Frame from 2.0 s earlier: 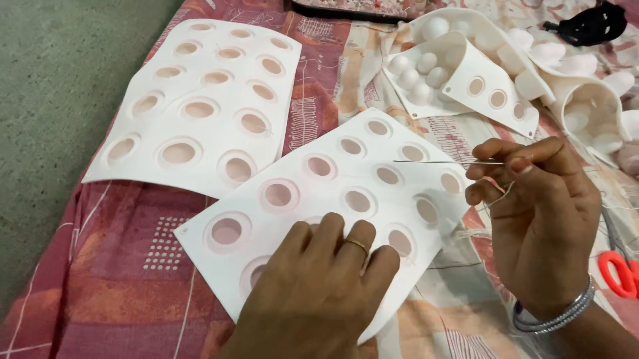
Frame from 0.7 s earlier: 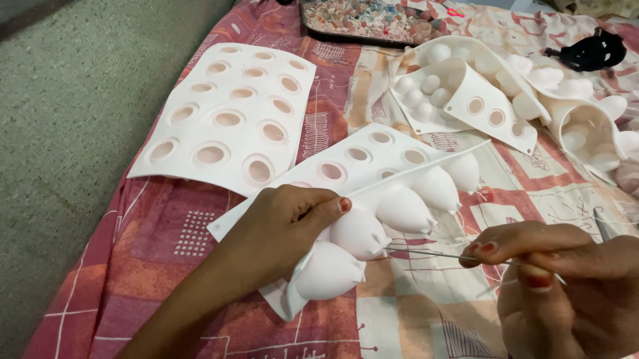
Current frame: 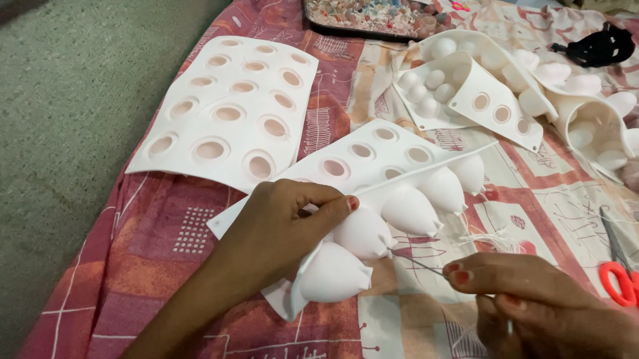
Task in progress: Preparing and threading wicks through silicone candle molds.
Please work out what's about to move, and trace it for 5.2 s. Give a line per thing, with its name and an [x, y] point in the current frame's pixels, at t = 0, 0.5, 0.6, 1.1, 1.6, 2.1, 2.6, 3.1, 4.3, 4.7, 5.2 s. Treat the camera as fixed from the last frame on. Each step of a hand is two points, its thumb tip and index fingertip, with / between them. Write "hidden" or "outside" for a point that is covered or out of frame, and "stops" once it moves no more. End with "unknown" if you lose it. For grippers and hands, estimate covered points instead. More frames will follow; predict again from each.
white silicone tulip candle mold: [359, 211] [361, 210] [360, 212] [358, 215] [359, 230] [352, 227] [355, 227] [354, 221] [360, 224] stops
long metal needle: [424, 266] [402, 259] [401, 257] [392, 254] [379, 250] [383, 253] [387, 257] [389, 260] [416, 217] [411, 213] [412, 210]
short white wick: [509, 325] [438, 305] [433, 301] [356, 259] stops
left hand: [351, 207]/[341, 226] [342, 187]/[345, 221] [334, 193]/[337, 229] [354, 220]/[365, 221] [370, 220]/[370, 213] [391, 281]/[391, 218] [401, 286]/[398, 205] [401, 310]/[408, 213] [391, 286]/[391, 272] [407, 286]/[399, 277] [379, 274]/[368, 279]
right hand: [495, 309]/[504, 284] [433, 286]/[430, 279] [439, 294]/[420, 274] [462, 342]/[446, 265] [396, 253]/[386, 237] [387, 266]/[377, 257] [388, 264]/[382, 259] [423, 251]/[410, 245] [431, 217]/[422, 222] [423, 214]/[411, 225] [422, 210]/[409, 224]

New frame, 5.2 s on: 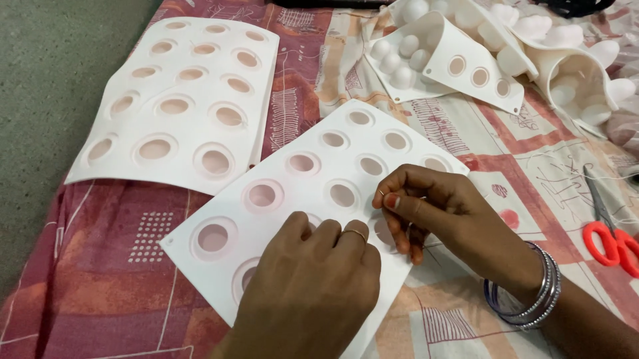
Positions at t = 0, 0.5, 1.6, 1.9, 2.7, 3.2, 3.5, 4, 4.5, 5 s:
white silicone tulip candle mold: [319, 219] [319, 219] [329, 217] [327, 224] [322, 228] [334, 220] [334, 224] [339, 217] [326, 189] [315, 183]
long metal needle: [382, 195] [386, 196] hidden hidden [406, 307] [375, 312] [365, 305] [348, 277] [332, 253] [318, 230]
left hand: [350, 270]/[338, 276] [292, 230]/[288, 223] [273, 241]/[261, 178] [267, 247]/[263, 186] [259, 251]/[258, 187] [270, 245]/[263, 182] [265, 248]/[260, 183] [270, 187]/[287, 138] [251, 196]/[191, 115] [266, 223]/[222, 186]
right hand: [392, 195]/[381, 210] [395, 197]/[386, 215] [389, 291]/[383, 282] [377, 313]/[374, 294] [396, 312]/[374, 297] [380, 309]/[371, 287] [368, 318]/[359, 293] [365, 283]/[350, 265] [343, 245]/[333, 229] [323, 230]/[326, 235]

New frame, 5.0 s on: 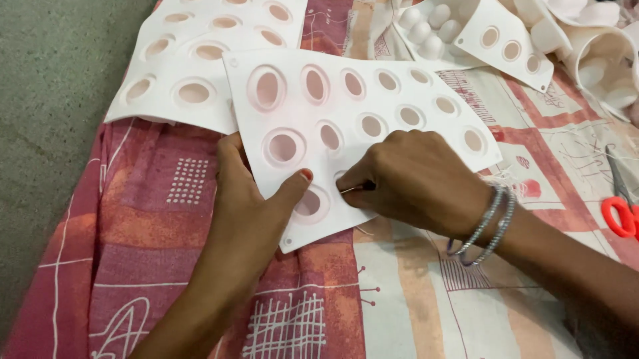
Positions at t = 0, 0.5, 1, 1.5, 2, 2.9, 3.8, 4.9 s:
white silicone tulip candle mold: [354, 140] [358, 143] [360, 145] [358, 146] [359, 146] [365, 146] [373, 129] [367, 148]
long metal needle: [350, 188] [357, 186] [362, 189] [356, 188] [358, 186] hidden hidden [367, 200]
left hand: [306, 174]/[262, 138] [303, 178]/[262, 133] [305, 180]/[265, 135] [307, 182]/[266, 135] [304, 181]/[267, 133] [304, 186]/[267, 125] [308, 187]/[277, 122] [300, 190]/[266, 130]
right hand: [356, 189]/[358, 194] [355, 196]/[351, 180] [357, 198]/[352, 181] [354, 200]/[346, 189] [354, 201]/[350, 189] [374, 206]/[364, 191] [409, 207]/[392, 192] [361, 209]/[354, 197]

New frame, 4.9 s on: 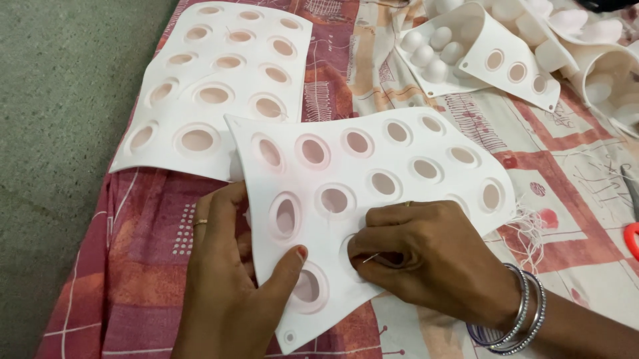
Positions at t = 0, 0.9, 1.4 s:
long metal needle: [369, 258] [372, 245] [370, 247]
right hand: [364, 269]/[356, 256] [387, 255]/[376, 248] [398, 242]/[390, 229]

